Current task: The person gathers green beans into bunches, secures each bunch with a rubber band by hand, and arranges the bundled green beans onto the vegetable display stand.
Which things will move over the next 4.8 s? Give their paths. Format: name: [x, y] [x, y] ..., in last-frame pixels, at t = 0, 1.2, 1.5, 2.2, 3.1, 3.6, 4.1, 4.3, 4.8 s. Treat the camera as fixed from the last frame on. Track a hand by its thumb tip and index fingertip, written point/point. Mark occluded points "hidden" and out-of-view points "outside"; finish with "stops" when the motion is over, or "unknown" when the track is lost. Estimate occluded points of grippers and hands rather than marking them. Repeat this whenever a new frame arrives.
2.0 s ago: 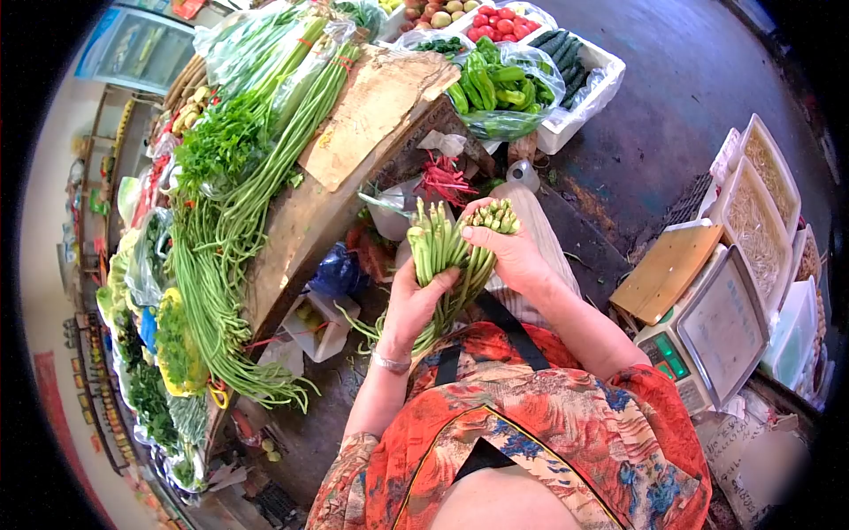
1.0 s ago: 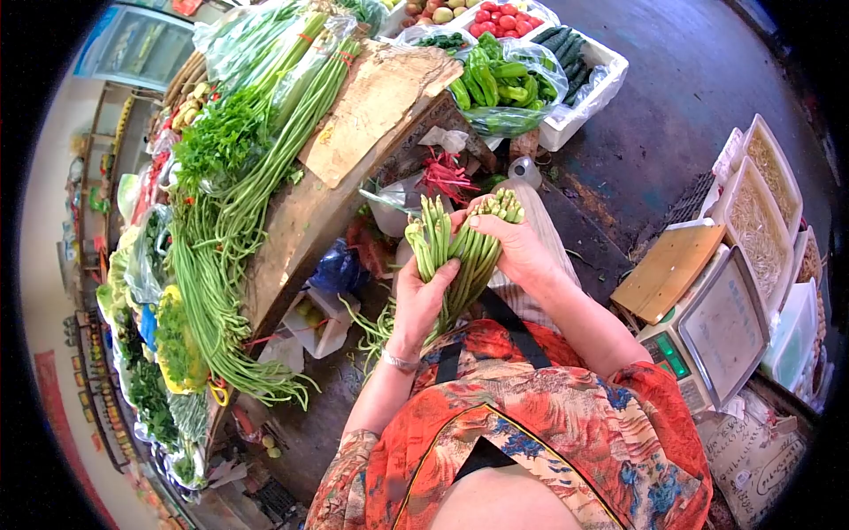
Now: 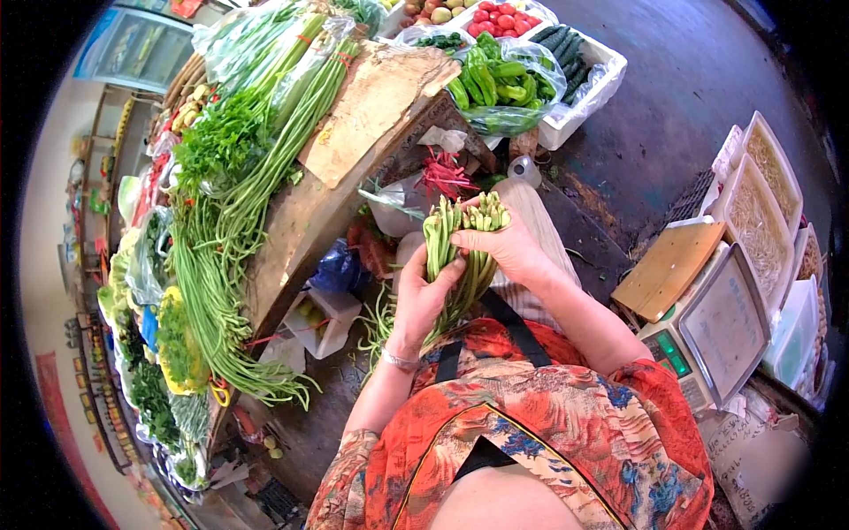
left hand: [460, 263]/[453, 240] [457, 262]/[454, 246] [446, 256]/[444, 245] [441, 253]/[442, 247] [458, 248]/[462, 238] [454, 257]/[457, 233] [446, 262]/[451, 230] [450, 264]/[455, 224] [481, 251]/[453, 207]
right hand: [455, 238]/[459, 211] [468, 228]/[473, 207] [469, 228]/[471, 205] [470, 228]/[469, 203] [473, 232]/[474, 209] [470, 246]/[454, 206] stops

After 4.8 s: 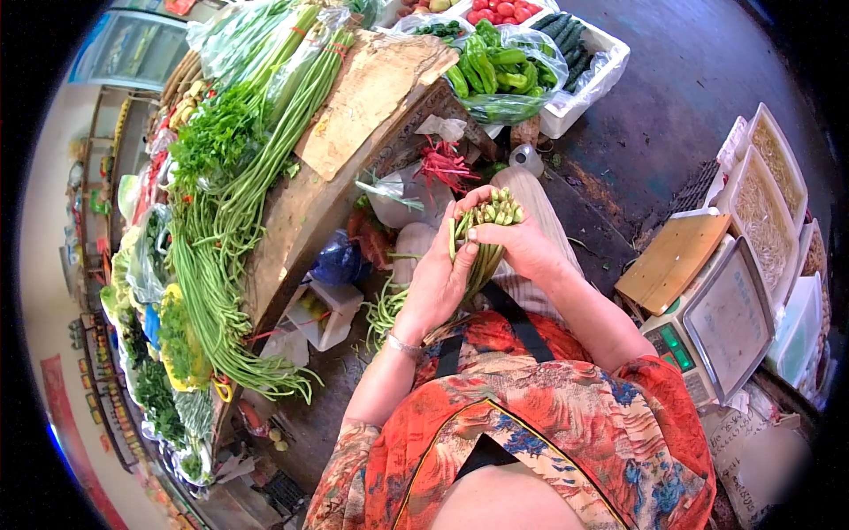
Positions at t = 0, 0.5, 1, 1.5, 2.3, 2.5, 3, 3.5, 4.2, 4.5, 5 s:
bunch of long green beans: [480, 269] [480, 257] [470, 263] [446, 272] [383, 304] [378, 316] [397, 343] [381, 303] [317, 339] [207, 373] [219, 246]
left hand: [480, 243]/[451, 198] [503, 265]/[448, 204] [501, 282]/[474, 204] [482, 282]/[477, 247] [437, 299]/[425, 259] [425, 292]/[420, 248] [435, 316]/[439, 288] [378, 326]/[349, 298] [316, 400]/[285, 291] [197, 450]/[153, 326] [274, 187]/[219, 108]
right hand: [472, 233]/[471, 204] [469, 234]/[473, 209] [459, 262]/[462, 231] [448, 279]/[437, 179] [381, 283]/[346, 229] [409, 298]/[337, 291] [396, 298]/[346, 298] [418, 254]/[411, 248] [377, 325]/[376, 299] [286, 350]/[261, 321] [302, 173]/[279, 148]

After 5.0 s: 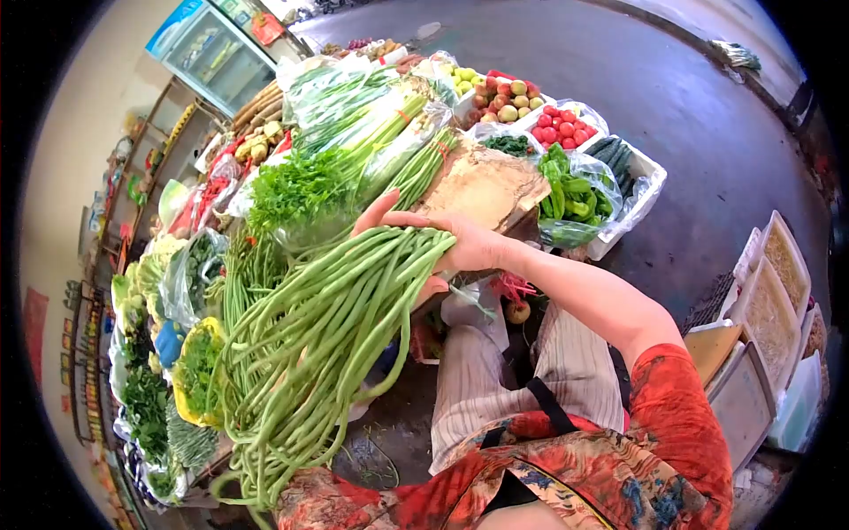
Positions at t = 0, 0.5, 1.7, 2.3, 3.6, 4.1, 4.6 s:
bunch of long green beans: [338, 318] [361, 287] [355, 280] [367, 287] [431, 406] [409, 421] [447, 408]
left hand: [447, 290]/[386, 186] [454, 232]/[413, 177] [441, 210]/[433, 193] [438, 219]/[423, 198] [519, 369]/[507, 320] [442, 440]/[346, 383] [476, 403]/[443, 362]
right hand: [426, 270]/[405, 239] [429, 246]/[412, 212] [433, 238]/[414, 215] [427, 238]/[409, 211] [487, 316]/[480, 308] [427, 384]/[419, 376] [467, 383]/[433, 367]

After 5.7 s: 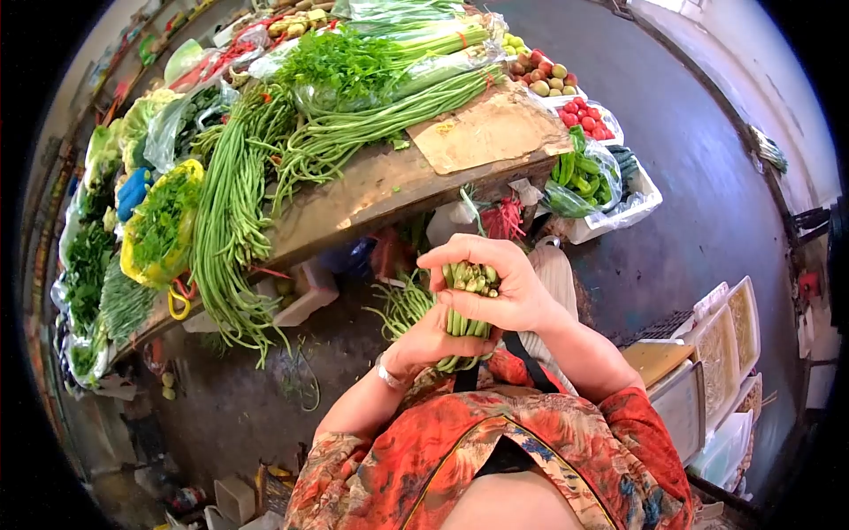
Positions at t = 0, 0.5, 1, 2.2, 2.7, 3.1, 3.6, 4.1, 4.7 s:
bunch of long green beans: [464, 318] [452, 299] [448, 285] [439, 274] [447, 274] [453, 277] [454, 277] [444, 275] [453, 278]
left hand: [492, 351]/[496, 316] [487, 331]/[480, 279] [488, 310]/[484, 295] [474, 302]/[474, 280] [481, 301]/[481, 277] [486, 303]/[484, 274] [497, 302]/[491, 277] [478, 306]/[477, 281] [494, 302]/[484, 274]
right hand: [448, 300]/[425, 266] [454, 325]/[428, 246] [480, 265]/[473, 244] [471, 281]/[465, 264] [483, 267]/[482, 253] [482, 283]/[482, 268] [484, 274]/[485, 271] [494, 271]/[488, 256] [495, 273]/[490, 258]

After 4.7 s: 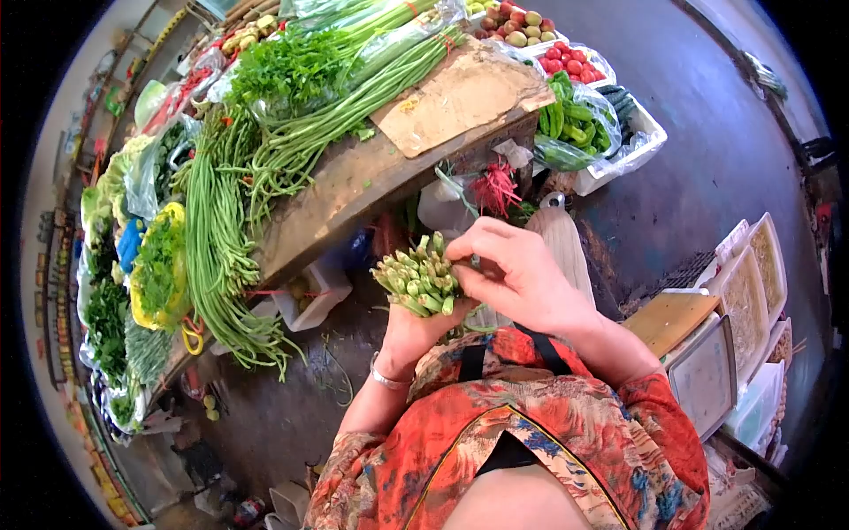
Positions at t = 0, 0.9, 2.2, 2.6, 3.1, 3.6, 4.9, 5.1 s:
bunch of long green beans: [422, 282] [429, 282] [437, 276] [435, 308] [431, 308] [424, 322] [422, 316] [426, 314]
left hand: [475, 298]/[461, 268] [478, 301]/[467, 271] [485, 298]/[476, 259] [487, 322]/[487, 281] [496, 331]/[494, 277] [500, 355]/[502, 312] [505, 357]/[504, 320] [497, 343]/[503, 309]
right hand: [465, 271]/[455, 257] [463, 269]/[450, 255] [463, 283]/[459, 243] [431, 305]/[412, 285] [435, 312]/[412, 281] [449, 312]/[432, 306] [448, 323]/[437, 319] [448, 335]/[437, 332]

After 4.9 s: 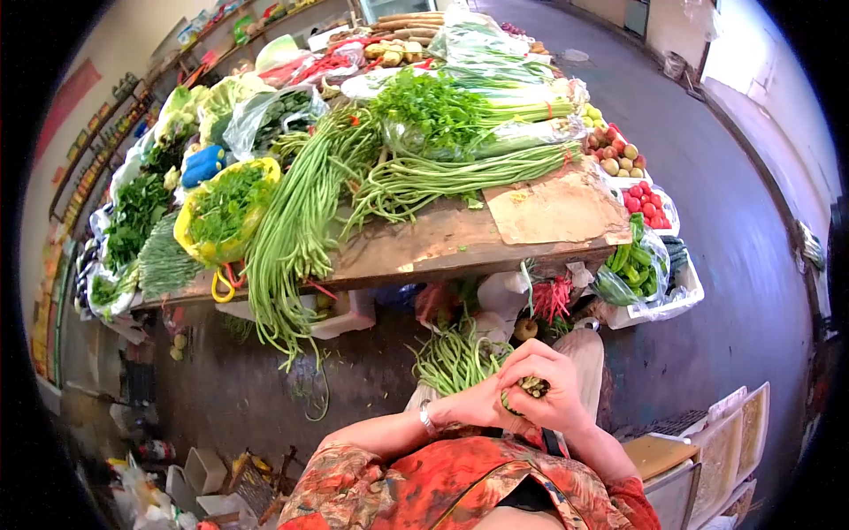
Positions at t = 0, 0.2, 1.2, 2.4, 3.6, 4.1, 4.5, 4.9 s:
bunch of long green beans: [484, 375] [488, 375] [452, 294] [356, 321] [550, 403] [556, 405] [557, 411] [557, 414]
left hand: [531, 432]/[540, 403] [528, 419]/[542, 394] [484, 280]/[477, 235] [216, 231]/[215, 215] [482, 366]/[478, 353] [506, 407]/[501, 389] [506, 442]/[515, 424] [511, 444]/[519, 430]
right hand: [510, 387]/[506, 381] [506, 397]/[502, 391] [494, 359]/[520, 299] [544, 370]/[542, 359] [594, 413]/[596, 401] [637, 404]/[636, 399] [596, 396]/[595, 390] [593, 386]/[594, 379]

